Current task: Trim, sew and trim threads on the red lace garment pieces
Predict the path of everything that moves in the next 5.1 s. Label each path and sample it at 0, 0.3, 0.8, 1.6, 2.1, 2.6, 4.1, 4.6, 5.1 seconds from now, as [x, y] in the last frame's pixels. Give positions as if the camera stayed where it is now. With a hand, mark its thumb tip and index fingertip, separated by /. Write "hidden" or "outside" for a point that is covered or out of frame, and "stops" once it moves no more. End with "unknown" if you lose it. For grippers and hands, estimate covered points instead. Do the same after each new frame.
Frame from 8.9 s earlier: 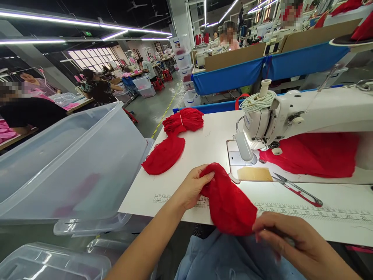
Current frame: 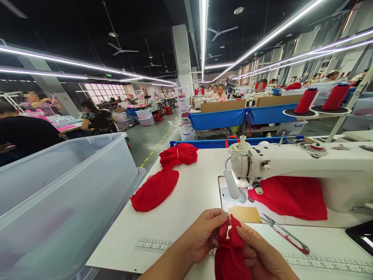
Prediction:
red lace fabric piece: [230, 254] [229, 252] [237, 253] [210, 242] [222, 200] [226, 196] [232, 205] [235, 205] [236, 204]
left hand: [233, 213]/[224, 224] [233, 210]/[223, 221] [234, 206]/[230, 213] [217, 216]/[211, 220] [225, 220]/[223, 222] [235, 214]/[227, 217] [230, 202]/[229, 202] [231, 203]/[232, 207] [232, 203]/[233, 203]
right hand: [237, 227]/[229, 231] [236, 224]/[234, 231] [240, 216]/[241, 220] [214, 223]/[214, 220] [233, 216]/[229, 224] [240, 210]/[237, 218] [248, 210]/[238, 210] [250, 211]/[240, 212] [251, 208]/[239, 206]

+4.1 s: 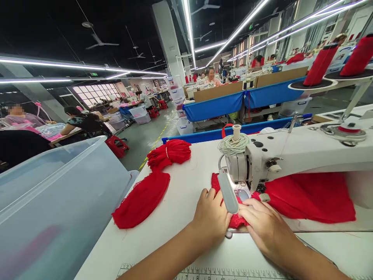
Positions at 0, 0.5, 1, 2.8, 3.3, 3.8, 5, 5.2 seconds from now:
red lace fabric piece: [232, 215] [235, 214] [236, 213] [243, 198] [243, 200] [244, 198] [244, 203] [244, 202]
left hand: [229, 210]/[228, 209] [230, 213]/[231, 215] [231, 212]/[232, 210] [228, 194]/[230, 189] [232, 203]/[235, 210] [230, 200]/[228, 206] [229, 211]/[234, 221] [232, 211]/[237, 217]
right hand: [252, 221]/[239, 221] [254, 221]/[242, 223] [255, 218]/[240, 216] [258, 206]/[252, 208] [251, 208]/[246, 212] [249, 202]/[244, 202] [257, 214]/[243, 211] [257, 212]/[247, 214]

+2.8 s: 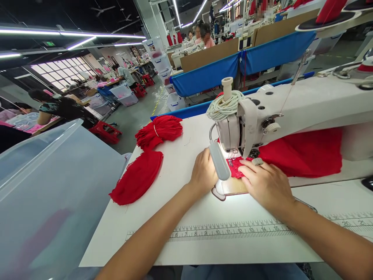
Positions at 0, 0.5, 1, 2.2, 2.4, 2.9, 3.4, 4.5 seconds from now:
left hand: [220, 164]/[221, 159] [223, 172]/[226, 177] [221, 170]/[220, 175] [221, 179]/[226, 187] [223, 179]/[228, 183] [227, 179]/[230, 183] [230, 182]/[228, 175] [231, 179]/[225, 176]
right hand: [249, 171]/[243, 173] [242, 174]/[237, 178] [240, 169]/[235, 169] [248, 179]/[235, 178] [248, 177]/[238, 179] [247, 174]/[236, 173] [245, 172]/[237, 170] [242, 173]/[238, 173]

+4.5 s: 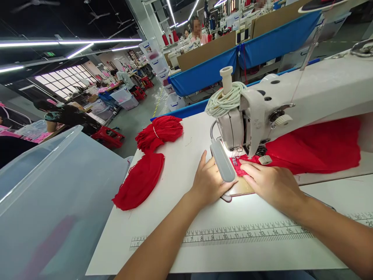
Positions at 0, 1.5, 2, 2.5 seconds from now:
left hand: [236, 179]/[230, 176] [238, 171]/[236, 171] [233, 171]/[229, 179] [244, 188]/[232, 186]
right hand: [248, 172]/[244, 172] [250, 164]/[248, 169] [251, 171]/[249, 181] [240, 178]/[241, 178]

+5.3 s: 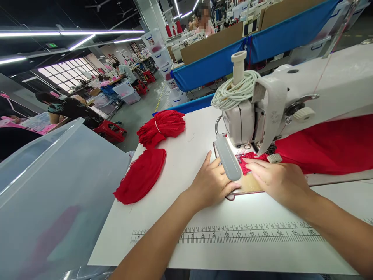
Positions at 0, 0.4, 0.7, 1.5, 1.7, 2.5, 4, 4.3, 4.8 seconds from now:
left hand: [241, 185]/[233, 180] [240, 184]/[233, 176] [243, 187]/[237, 174] [239, 185]/[234, 176] [240, 186]/[233, 176] [238, 179]/[241, 167] [234, 182]/[239, 168] [242, 191]/[240, 170] [243, 193]/[242, 167]
right hand: [259, 170]/[245, 165] [261, 171]/[247, 168] [265, 172]/[248, 169] [262, 173]/[249, 167] [262, 173]/[249, 167] [257, 173]/[258, 177] unknown

